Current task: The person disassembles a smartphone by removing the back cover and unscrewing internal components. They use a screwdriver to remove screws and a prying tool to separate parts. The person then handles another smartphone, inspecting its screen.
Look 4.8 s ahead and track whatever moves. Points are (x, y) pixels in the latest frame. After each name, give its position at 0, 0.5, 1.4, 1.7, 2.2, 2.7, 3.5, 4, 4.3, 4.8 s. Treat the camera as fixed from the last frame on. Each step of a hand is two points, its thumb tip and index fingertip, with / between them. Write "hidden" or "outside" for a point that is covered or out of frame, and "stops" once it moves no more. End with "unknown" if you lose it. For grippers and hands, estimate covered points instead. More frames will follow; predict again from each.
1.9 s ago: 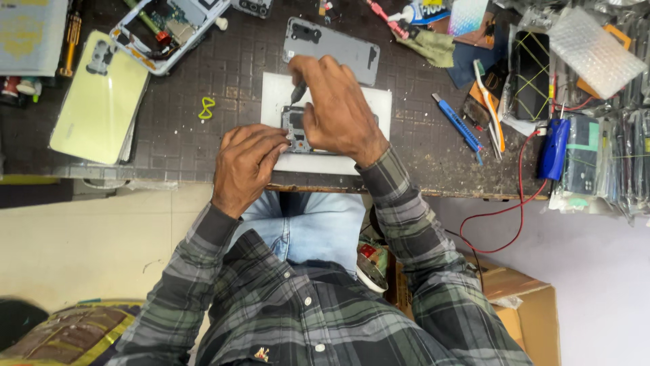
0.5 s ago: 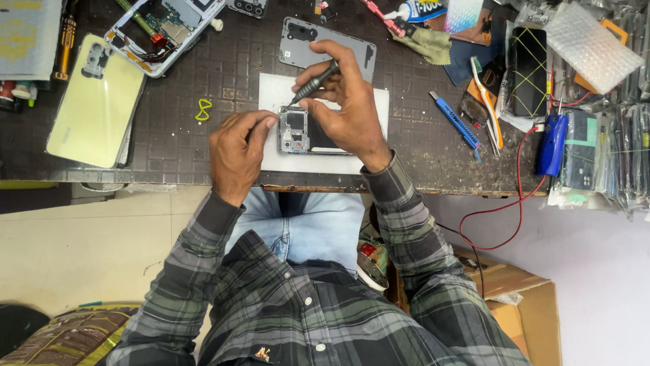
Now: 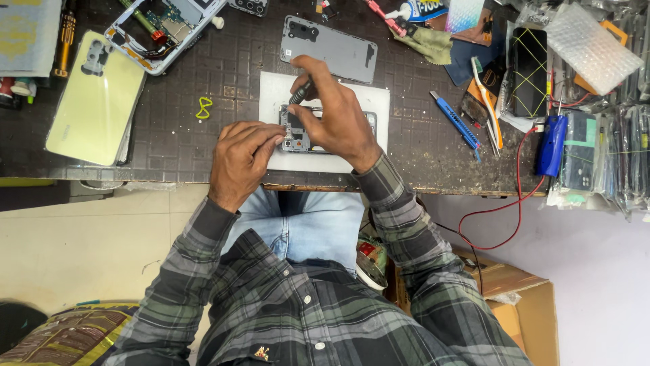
dark grey precision screwdriver: (301, 94) (292, 93) (294, 94) (297, 94) (302, 99) (312, 101) (294, 112) (304, 105) stops
left hand: (281, 138)/(283, 133) (279, 138)/(281, 133) (267, 127)/(268, 121) (267, 126)/(267, 118) (274, 129)/(274, 123) stops
right hand: (290, 108)/(296, 64) (286, 105)/(286, 74) (281, 107)/(286, 72) (285, 109)/(286, 64) (296, 117)/(302, 62) (301, 118)/(305, 71) (307, 125)/(290, 94) (290, 114)/(299, 84) (291, 115)/(295, 84) (296, 121)/(298, 83)

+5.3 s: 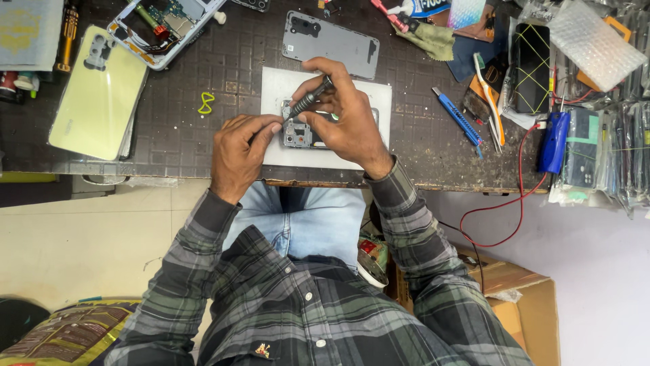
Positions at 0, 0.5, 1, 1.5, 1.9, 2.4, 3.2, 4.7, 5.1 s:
dark grey precision screwdriver: (308, 100) (306, 107) (292, 114) (291, 113) (296, 109) (291, 114) (292, 110) (328, 117) (322, 119)
left hand: (278, 125)/(278, 121) (273, 121)/(276, 117) (274, 122)/(278, 118) (274, 122)/(277, 116) (273, 120)/(276, 114) (310, 38)/(307, 32) (302, 37)/(306, 22) (273, 94)/(270, 87) (282, 113)/(285, 102)
right hand: (299, 114)/(306, 64) (299, 119)/(301, 76) (303, 125)/(288, 98) (292, 124)/(289, 91) (298, 121)/(289, 93) (285, 124)/(287, 97) (300, 123)/(288, 91) (317, 129)/(330, 85) (311, 130)/(323, 92)

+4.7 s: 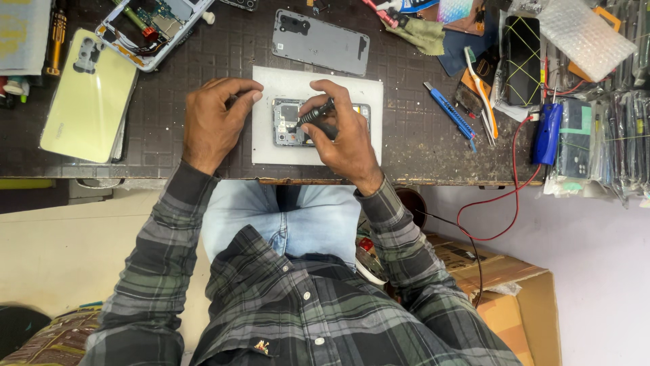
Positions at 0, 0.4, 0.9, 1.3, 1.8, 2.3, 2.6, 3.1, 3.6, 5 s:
dark grey precision screwdriver: (315, 114) (309, 116) (295, 120) (299, 114) (298, 116) (297, 117) (298, 117) (304, 113) (314, 102) (286, 131)
left hand: (260, 93)/(257, 86) (270, 111)/(272, 100) (272, 114)/(274, 105) (269, 114)/(271, 106) (271, 113)/(273, 107) (271, 112)/(273, 103) (271, 113)/(273, 107) (269, 116)/(272, 106) (279, 126)/(282, 119) (272, 116)/(274, 113)
right hand: (305, 127)/(315, 82) (299, 128)/(309, 90) (295, 126)/(292, 98) (299, 123)/(291, 95) (292, 127)/(294, 96) (294, 133)/(292, 100) (294, 132)/(292, 100) (298, 127)/(294, 87) (306, 118)/(318, 67) (277, 141)/(272, 110)

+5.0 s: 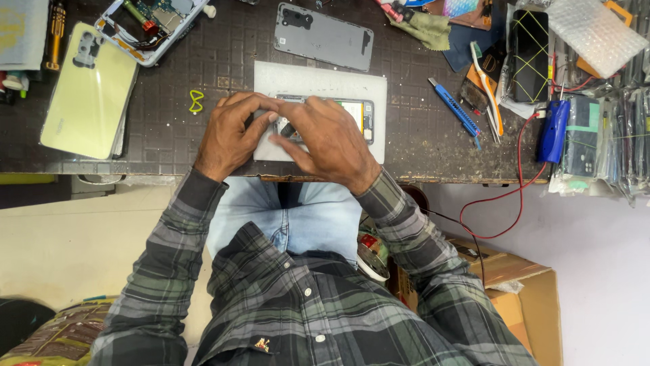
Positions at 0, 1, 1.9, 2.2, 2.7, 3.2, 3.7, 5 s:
dark grey precision screwdriver: (288, 129) (287, 129) (329, 101) (315, 124) (296, 132) (298, 133) (295, 133) (355, 91)
left hand: (274, 114)/(276, 111) (275, 116)/(277, 108) (280, 114)/(283, 114) (278, 103)/(279, 100) (277, 105)/(277, 100) (278, 105)/(277, 100) (278, 106)/(275, 103) (292, 101)/(293, 101)
right hand: (279, 140)/(274, 108) (282, 139)/(276, 111) (317, 117)/(336, 71) (304, 138)/(309, 99) (300, 143)/(290, 121) (292, 145)/(290, 115) (297, 143)/(288, 117) (343, 101)/(368, 60)

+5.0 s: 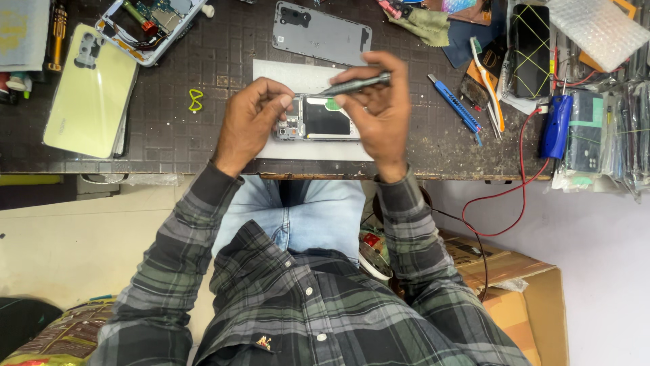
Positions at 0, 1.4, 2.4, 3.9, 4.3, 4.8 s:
dark grey precision screwdriver: (351, 86) (415, 101) (417, 102) (417, 99) (437, 113) (423, 120)
left hand: (289, 98)/(291, 98) (314, 52)/(311, 46) (313, 142)/(313, 125) (295, 139)/(292, 124) stops
right hand: (340, 97)/(364, 55) (411, 112)/(421, 112) (371, 142)/(375, 136) (411, 103)/(427, 95) (442, 95)/(441, 86) (407, 127)/(408, 116)

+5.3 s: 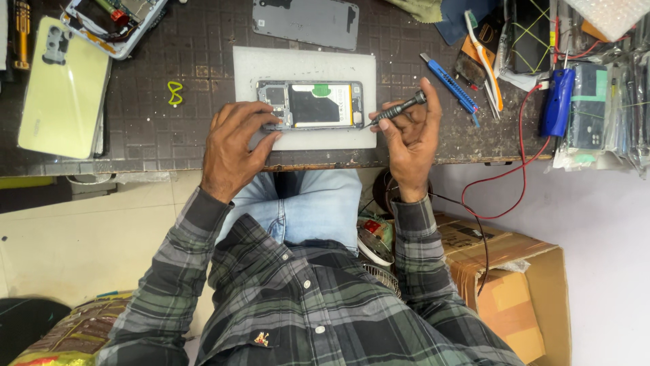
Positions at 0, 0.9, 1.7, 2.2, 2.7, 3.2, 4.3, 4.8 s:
dark grey precision screwdriver: (396, 110) (388, 117) (378, 116) (386, 113) (385, 110) (430, 100) (384, 89) (372, 86)
left hand: (277, 136)/(273, 121) (276, 135)/(272, 121) (277, 136)/(274, 122) (276, 136)/(273, 122) (330, 136)/(323, 121) (302, 42)/(300, 39) (286, 137)/(269, 75) (284, 136)/(266, 76)
right hand: (384, 119)/(430, 81) (373, 123)/(409, 96) (363, 124)/(386, 85) (371, 122)/(394, 78) (368, 120)/(409, 71) (416, 101)/(455, 72) (363, 87)/(388, 68) (372, 93)/(373, 65)

